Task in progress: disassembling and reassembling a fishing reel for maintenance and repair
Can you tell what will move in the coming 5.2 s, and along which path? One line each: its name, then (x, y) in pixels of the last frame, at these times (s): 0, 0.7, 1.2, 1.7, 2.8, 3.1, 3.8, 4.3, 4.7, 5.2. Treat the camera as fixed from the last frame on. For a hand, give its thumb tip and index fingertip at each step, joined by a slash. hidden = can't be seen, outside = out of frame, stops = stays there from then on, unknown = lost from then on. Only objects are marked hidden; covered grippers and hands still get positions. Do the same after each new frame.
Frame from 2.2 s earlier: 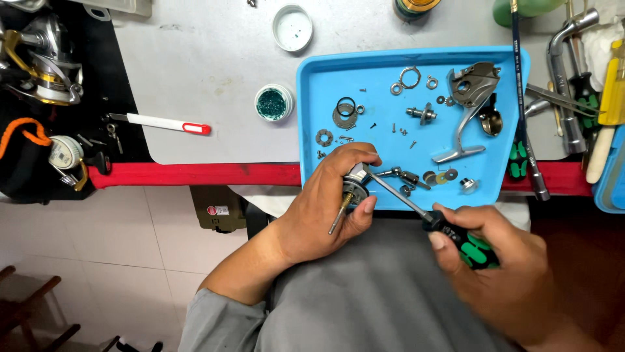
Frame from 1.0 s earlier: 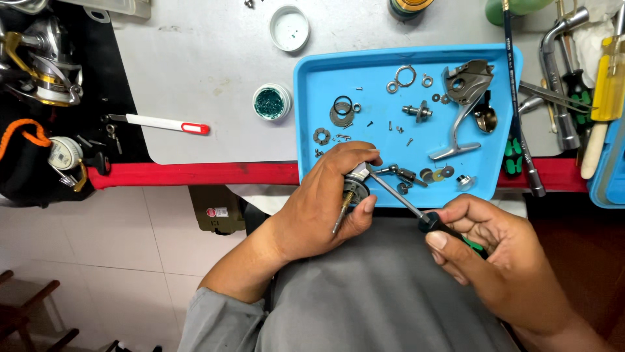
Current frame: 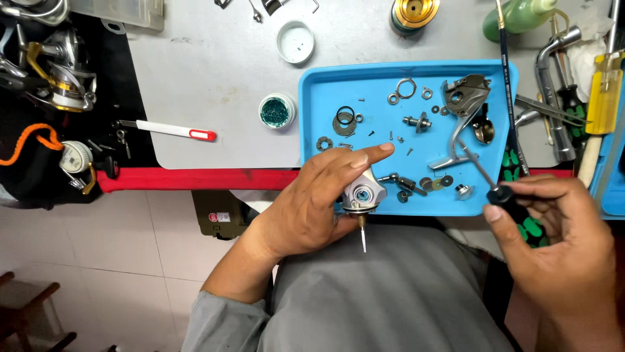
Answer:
green and black screwdriver: (501, 197) (552, 134) (544, 127) (541, 135) (541, 135) (541, 135) (541, 135) (541, 135) hidden hidden
reel body with main shaft: (362, 196) (362, 184) (367, 201) (363, 206) (323, 113) (338, 111) (358, 115) (360, 108) (365, 122) (364, 125)
drive gear with axle: (418, 122) (418, 122) (418, 122) (418, 122) (418, 122) (418, 122) (418, 122) (413, 121) (414, 143) (375, 128)
left hand: (370, 194)/(365, 172) (345, 165)/(385, 170) (361, 167)/(397, 198) (367, 167)/(377, 215) (298, 100)/(335, 78) (312, 98)/(343, 87) (338, 106)/(375, 88) (342, 101)/(370, 81) (350, 107)/(373, 101) (352, 108)/(369, 107)
right hand: (489, 212)/(510, 190) (540, 138)/(572, 121) (538, 141)/(567, 122) (549, 146)/(564, 141) (515, 237)/(502, 182) (509, 235)/(496, 179) (462, 141)/(470, 135) (421, 130)/(424, 127) (427, 150)/(437, 142) (380, 149)/(377, 136)

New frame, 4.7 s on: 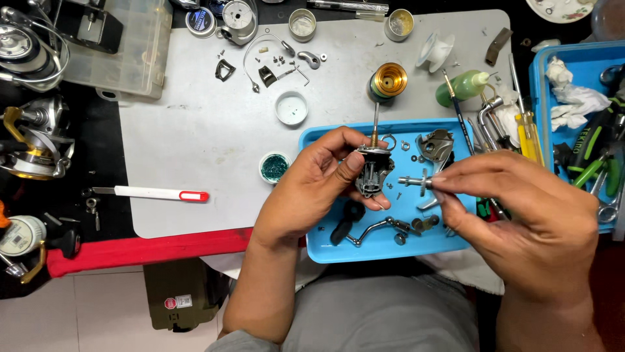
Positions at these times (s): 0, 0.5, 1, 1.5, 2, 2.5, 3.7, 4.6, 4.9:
reel body with main shaft: (372, 167) (371, 170) (369, 170) (368, 171) (365, 171) (365, 171) (363, 169) (365, 170) (359, 167)
drive gear with axle: (419, 182) (387, 169) (379, 170) (376, 171) (371, 167) (372, 169) (369, 164) (372, 165) (364, 161)
left hand: (361, 154)/(374, 151) (362, 155)/(371, 156) (359, 153)/(369, 160) (358, 149)/(367, 167) (356, 147)/(365, 168) (353, 146)/(372, 166) (355, 151)/(358, 166) (355, 155)/(365, 162) (342, 145)/(368, 166)
right hand: (434, 185)/(443, 177) (399, 186)/(397, 173) (396, 188)/(389, 174) (402, 187)/(387, 176) (402, 180)/(380, 170) (406, 182)/(382, 168) (392, 175)/(379, 165) (387, 162)/(379, 155) (375, 153)/(372, 147)

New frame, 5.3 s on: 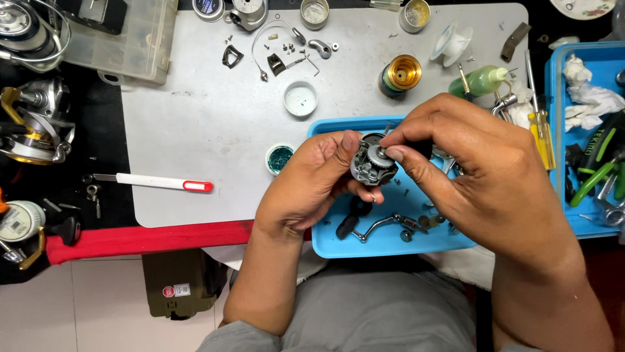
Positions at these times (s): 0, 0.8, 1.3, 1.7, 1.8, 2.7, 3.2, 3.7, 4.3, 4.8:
reel body with main shaft: (372, 162) (387, 153) (391, 150) (392, 156) (394, 162) (396, 167) (397, 169) (400, 174) (401, 178) (402, 178)
drive gear with axle: (380, 155) (393, 156) (397, 152) (398, 160) (400, 165) (400, 171) (402, 174) (403, 179) hidden hidden
silver reel side cover with foot: (445, 161) (453, 155) (460, 160) (464, 193) (434, 195) (487, 167) (457, 191) (437, 198) (422, 193) (421, 191)
left hand: (356, 133)/(378, 162) (376, 148)/(391, 126) (379, 148)/(395, 118) (378, 151)/(394, 129) (380, 155)/(399, 134) (380, 160)/(402, 138) (384, 162)/(407, 142) (388, 166)/(410, 145) (390, 168)/(412, 147) (392, 170)/(414, 148)
right hand: (389, 150)/(392, 143) (450, 174)/(462, 159) (461, 176)/(475, 164) (483, 199)/(476, 179) (453, 203)/(443, 191) (505, 180)/(500, 172) (477, 192)/(472, 186) (459, 197)/(450, 191) (445, 195)/(438, 188) (441, 194)/(438, 189)

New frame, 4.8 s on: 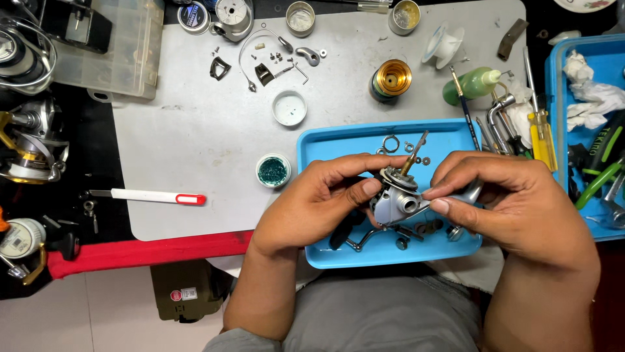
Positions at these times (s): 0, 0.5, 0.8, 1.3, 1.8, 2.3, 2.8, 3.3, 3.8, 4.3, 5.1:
reel body with main shaft: (393, 193) (394, 186) (394, 187) (402, 192) (396, 185) (397, 185) (402, 198) (399, 204) (403, 194) (403, 202) (399, 223)
silver reel side cover with foot: (411, 206) (412, 198) (412, 203) (425, 213) (420, 204) (420, 205) (426, 219) (424, 225) (423, 214) (430, 217) (428, 234)
left hand: (381, 185)/(405, 161) (392, 207)/(409, 155) (396, 206)/(412, 155) (400, 213)/(422, 167) (400, 205)/(413, 170) (400, 204)/(407, 178) (403, 221)/(417, 184) (407, 232)/(417, 193) (399, 210)/(424, 180) (412, 224)/(423, 187) (410, 249)/(413, 204)
right hand: (435, 206)/(432, 201) (431, 207)/(431, 201) (422, 212)/(437, 208) (415, 226)/(426, 202) (410, 217)/(423, 198) (411, 213)/(424, 197) (411, 228)/(428, 208) (410, 237)/(424, 219) (406, 227)/(423, 209) (416, 224)/(433, 202) (417, 237)/(424, 226)

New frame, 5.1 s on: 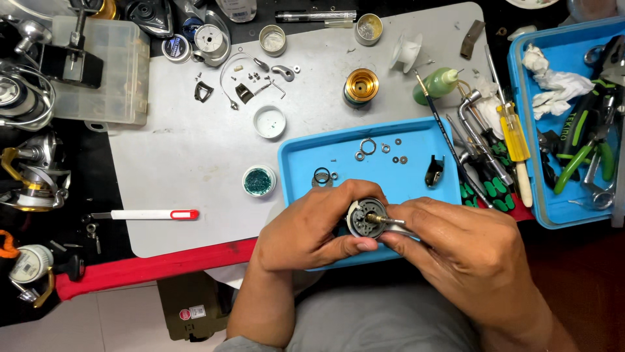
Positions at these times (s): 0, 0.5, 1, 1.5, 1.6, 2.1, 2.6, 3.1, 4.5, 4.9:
reel body with main shaft: (365, 218) (361, 211) (373, 196) (378, 199) (376, 198) (377, 222) (386, 225) (383, 181) (360, 191) (362, 191)
silver reel side cover with foot: (393, 226) (385, 220) (390, 210) (396, 198) (393, 198) (398, 223) (400, 230) (388, 197) (359, 209) (361, 209)
left hand: (375, 242)/(379, 200) (370, 232)/(379, 204) (365, 251)/(383, 166) (364, 227)/(381, 169) (363, 225)/(377, 170) (366, 242)/(389, 186) (376, 250)/(392, 191) (376, 252)/(392, 167) (365, 217)/(376, 178) (370, 216)/(382, 170)
right hand: (382, 230)/(387, 218) (381, 231)/(383, 209) (390, 227)/(400, 209) (409, 205)/(399, 218) (406, 205)/(394, 217) (413, 221)/(385, 234) (411, 221)/(386, 219) (395, 209)/(408, 171) (396, 213)/(400, 201) (396, 204)/(401, 213)

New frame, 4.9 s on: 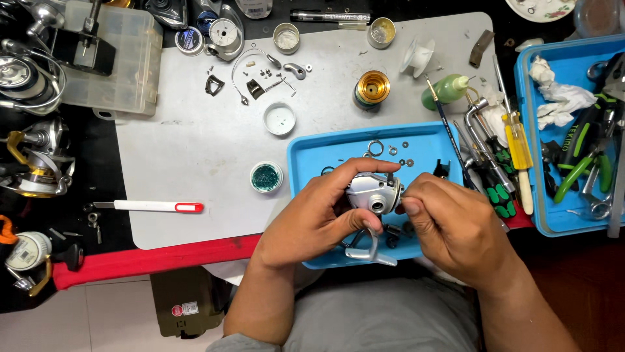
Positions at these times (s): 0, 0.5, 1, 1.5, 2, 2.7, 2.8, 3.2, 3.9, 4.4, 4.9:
reel body with main shaft: (375, 189) (375, 188) (376, 191) (377, 193) (377, 197) (383, 203) (382, 203) (383, 201) (366, 190) stops
silver reel side cover with foot: (374, 206) (375, 205) (375, 202) (374, 204) (374, 209) (383, 216) (383, 216) (388, 214) (391, 202) stops
left hand: (383, 214)/(396, 169) (385, 214)/(396, 167) (381, 209)/(394, 175) (378, 213)/(394, 177) (377, 219)/(395, 179) (375, 222)/(404, 178) (381, 225)/(402, 176) (383, 211)/(394, 156) (368, 194)/(386, 181) (365, 191)/(385, 176) (382, 207)/(384, 174)
right hand: (408, 203)/(412, 212) (409, 203)/(409, 209) (414, 204)/(411, 213) (407, 212)/(408, 207) (407, 215)/(411, 203) (393, 231)/(404, 189) (395, 229)/(402, 189) (393, 224)/(403, 173) (413, 213)/(422, 203) (413, 205)/(424, 202) (411, 198)/(428, 203)

